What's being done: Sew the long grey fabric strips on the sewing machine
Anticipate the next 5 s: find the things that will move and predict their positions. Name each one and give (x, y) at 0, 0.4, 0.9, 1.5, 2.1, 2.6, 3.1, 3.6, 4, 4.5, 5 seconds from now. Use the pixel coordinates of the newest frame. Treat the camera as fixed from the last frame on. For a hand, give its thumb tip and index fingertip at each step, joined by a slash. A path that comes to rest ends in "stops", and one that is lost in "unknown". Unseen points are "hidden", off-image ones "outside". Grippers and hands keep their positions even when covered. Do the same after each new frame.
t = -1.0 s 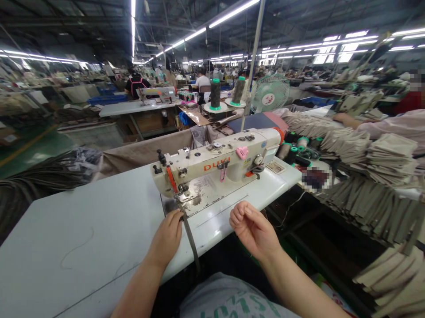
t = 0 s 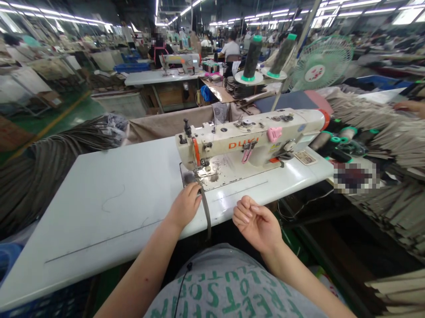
right hand: (250, 206)/(251, 209) (211, 236)/(212, 234) (210, 237)/(213, 252) (213, 242)/(217, 255) (214, 234)/(214, 245) (214, 236)/(215, 252) (215, 235)/(217, 252) (215, 238)/(217, 255) (211, 240)/(214, 245) (216, 236)/(212, 246) (216, 236)/(214, 249)

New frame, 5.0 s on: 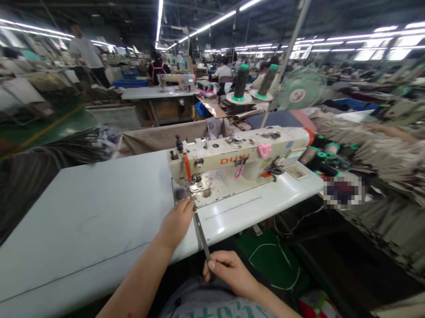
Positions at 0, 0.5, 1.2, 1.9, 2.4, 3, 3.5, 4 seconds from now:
right hand: (206, 262)/(204, 277) (206, 260)/(207, 280) (202, 272)/(207, 278) (202, 263)/(204, 281) (206, 258)/(207, 275) (204, 259)/(205, 279) (205, 264)/(207, 281) (203, 259)/(201, 266)

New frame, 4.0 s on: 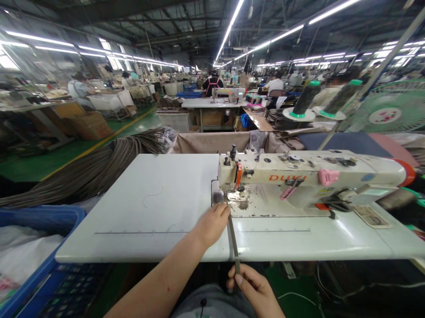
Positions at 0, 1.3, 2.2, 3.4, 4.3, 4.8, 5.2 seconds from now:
right hand: (235, 273)/(230, 279) (237, 275)/(233, 297) (237, 272)/(230, 281) (238, 272)/(233, 295) (237, 270)/(231, 274) (239, 274)/(235, 295) (238, 276)/(235, 299)

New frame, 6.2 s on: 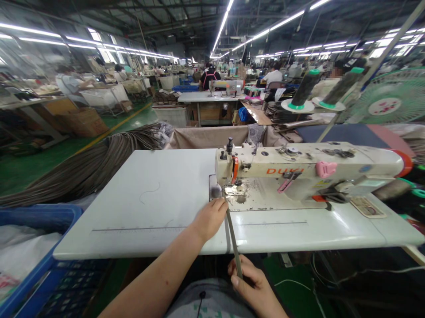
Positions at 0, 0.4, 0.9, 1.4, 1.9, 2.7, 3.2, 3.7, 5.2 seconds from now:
long grey fabric strip chain: (233, 236) (231, 231) (230, 232) (233, 236) (233, 237) (232, 234) (229, 227) (232, 237) (232, 232)
right hand: (232, 277)/(233, 287) (231, 269)/(228, 264) (230, 269)/(226, 270) (230, 271)/(223, 277) (232, 278)/(230, 301) (234, 266)/(232, 271) (232, 269)/(225, 266) (233, 271)/(228, 287) (233, 264)/(230, 278)

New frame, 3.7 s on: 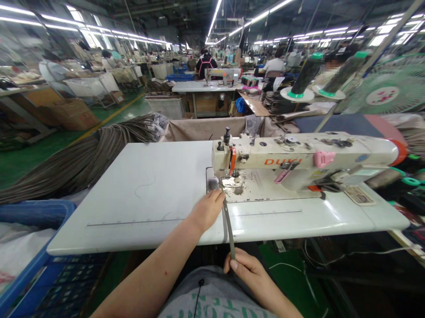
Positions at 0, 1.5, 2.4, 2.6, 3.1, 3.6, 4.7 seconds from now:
right hand: (231, 260)/(226, 274) (231, 253)/(227, 266) (234, 257)/(231, 275) (233, 257)/(231, 276) (234, 262)/(232, 280) (229, 255)/(227, 260) (232, 258)/(230, 275)

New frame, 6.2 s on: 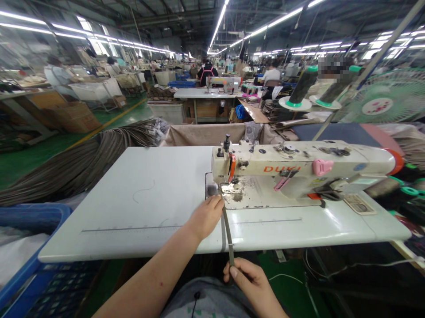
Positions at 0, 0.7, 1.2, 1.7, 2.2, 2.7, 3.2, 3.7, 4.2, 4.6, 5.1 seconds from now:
right hand: (229, 266)/(226, 279) (230, 268)/(229, 287) (231, 268)/(229, 287) (229, 271)/(229, 288) (228, 266)/(221, 262) (232, 270)/(228, 289) (232, 271)/(229, 290) (233, 271)/(229, 290) (229, 276)/(231, 287) (226, 264)/(223, 265) (229, 267)/(227, 285)

